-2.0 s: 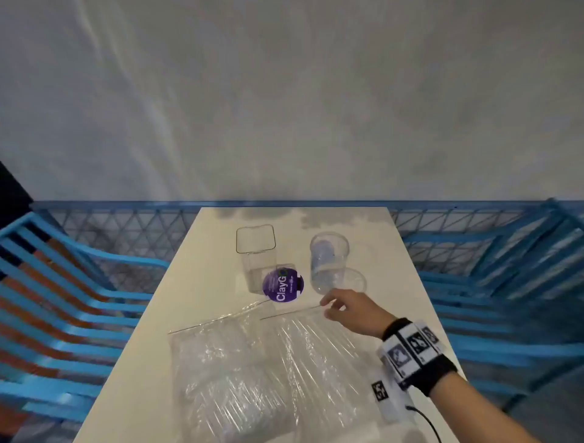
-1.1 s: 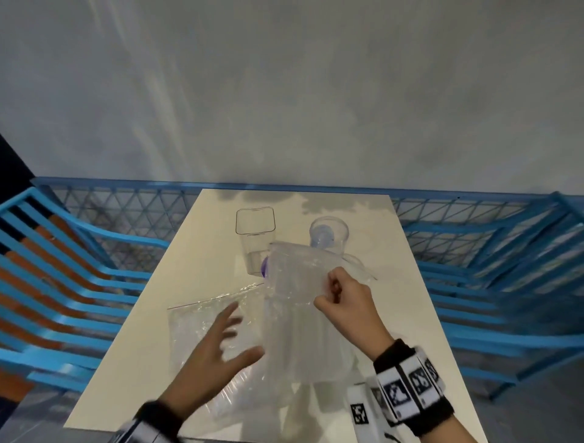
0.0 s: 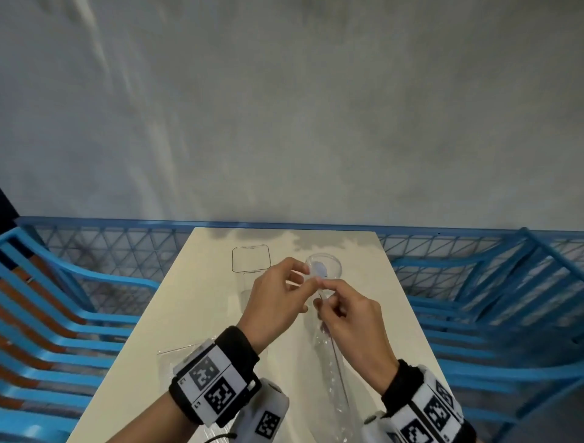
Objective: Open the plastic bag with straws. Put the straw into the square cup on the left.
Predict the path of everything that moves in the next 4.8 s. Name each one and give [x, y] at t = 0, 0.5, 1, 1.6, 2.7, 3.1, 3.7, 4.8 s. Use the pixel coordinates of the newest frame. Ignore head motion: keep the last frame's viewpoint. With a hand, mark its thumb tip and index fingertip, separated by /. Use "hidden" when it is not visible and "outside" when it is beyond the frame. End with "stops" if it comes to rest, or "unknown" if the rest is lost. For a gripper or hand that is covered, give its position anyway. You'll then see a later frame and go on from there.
clear zip bag of straws: [327, 370] [299, 345] [303, 359] [313, 365] [314, 356] [313, 362] [317, 375] [357, 361]
left hand: [319, 273]/[314, 275] [310, 323]/[316, 314] [320, 339]/[324, 320] [316, 310]/[319, 315] [276, 325]/[303, 301] [278, 332]/[285, 297] [274, 356]/[298, 329] [323, 342]/[356, 317]
right hand: [319, 300]/[312, 286] [316, 324]/[314, 316] [315, 318]/[318, 323] [312, 326]/[314, 323] [344, 337]/[343, 336] [342, 339]/[346, 345] [376, 362]/[356, 364] [383, 359]/[358, 340]

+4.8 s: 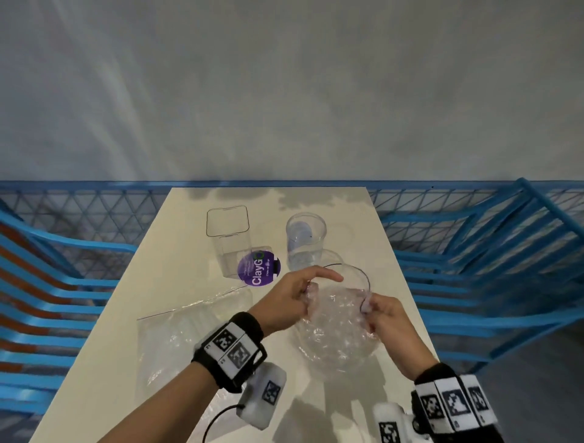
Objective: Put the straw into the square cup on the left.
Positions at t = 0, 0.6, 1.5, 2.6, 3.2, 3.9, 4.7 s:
clear zip bag of straws: [336, 327] [351, 322] [346, 323] [278, 311] [234, 293] [239, 285] [241, 288]
bunch of clear straws: hidden hidden hidden [291, 281] [251, 229] [224, 118] [226, 213]
left hand: [301, 309]/[337, 282] [325, 317]/[334, 309] [356, 354]/[320, 319] [286, 313]/[275, 284] [232, 294]/[223, 263] [231, 292]/[222, 269] [232, 295]/[221, 274]
right hand: [364, 323]/[338, 306] [389, 328]/[370, 309] [368, 317]/[351, 301] [276, 288]/[285, 265] [245, 216]/[248, 210] [233, 86]/[240, 91] [246, 145]/[239, 141]

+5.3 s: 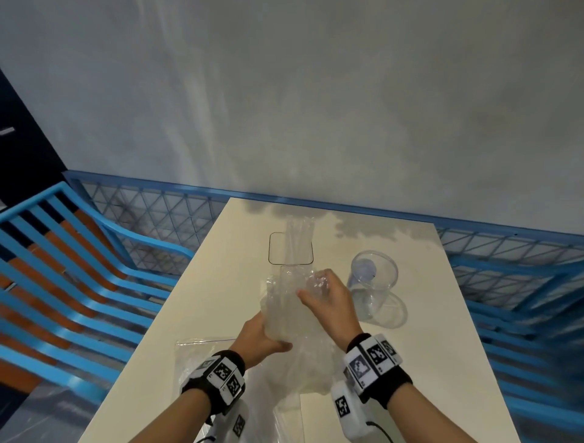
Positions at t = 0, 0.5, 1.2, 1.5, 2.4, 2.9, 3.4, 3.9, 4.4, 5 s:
bunch of clear straws: [313, 297] [332, 249] [285, 221] [280, 251] [280, 251] [280, 251] [280, 251] hidden hidden hidden
bunch of clear straws: hidden hidden hidden hidden [303, 300] [320, 275] [310, 185] [290, 237] [290, 237] hidden
right hand: [297, 292]/[309, 283] [331, 195]/[337, 193] [271, 188]/[285, 185] [264, 233]/[272, 222] [291, 308]/[294, 295] [316, 246]/[315, 252] [305, 153]/[309, 148] [287, 205]/[299, 170] [266, 188]/[259, 169] [267, 201]/[274, 210]

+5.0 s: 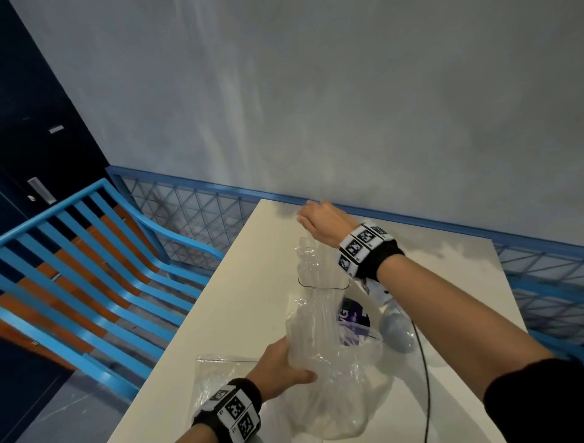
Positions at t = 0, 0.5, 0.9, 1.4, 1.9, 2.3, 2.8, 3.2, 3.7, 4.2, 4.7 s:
clear zip bag of straws: [333, 379] [333, 379] [333, 377] [333, 391] [331, 398] [333, 398] [334, 397] [332, 396] [333, 390] [330, 400] [328, 419]
bunch of clear straws: hidden hidden hidden [339, 339] [349, 338] [369, 285] [333, 261] [336, 260] hidden hidden hidden
bunch of clear straws: hidden hidden hidden hidden hidden [303, 349] [298, 347] [297, 345] [298, 342] [306, 343] [334, 345]
left hand: [316, 375]/[310, 341] [317, 374]/[309, 341] [318, 373]/[311, 340] [319, 381]/[314, 352] [320, 385]/[316, 356] [319, 382]/[315, 354] [313, 380]/[309, 353] [312, 377]/[308, 350] [313, 375]/[307, 349] [317, 377]/[313, 348] [336, 396]/[325, 344]
right hand: [300, 215]/[306, 225] [291, 262]/[299, 214] [304, 231]/[316, 228] [325, 362]/[331, 320] [342, 307]/[347, 304] [366, 234]/[359, 237] [325, 216]/[332, 211] [335, 225]/[355, 183] [315, 258]/[321, 231] [330, 340]/[330, 322] [317, 339]/[322, 332]

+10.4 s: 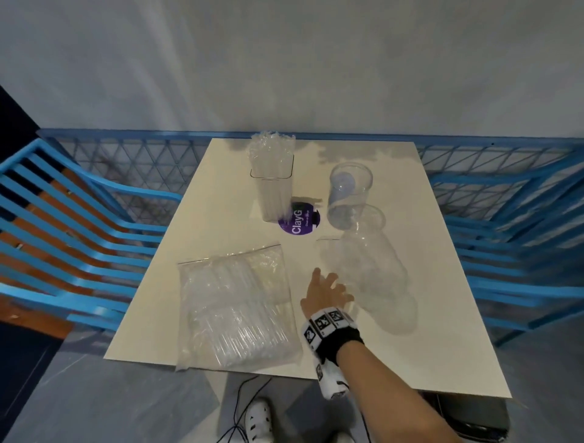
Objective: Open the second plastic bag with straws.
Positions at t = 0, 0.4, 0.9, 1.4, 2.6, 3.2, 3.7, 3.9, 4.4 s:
clear zip bag of straws: [237, 311] [237, 311] [252, 277] [275, 226] [249, 172] [443, 272] [455, 288] [475, 295] [461, 305]

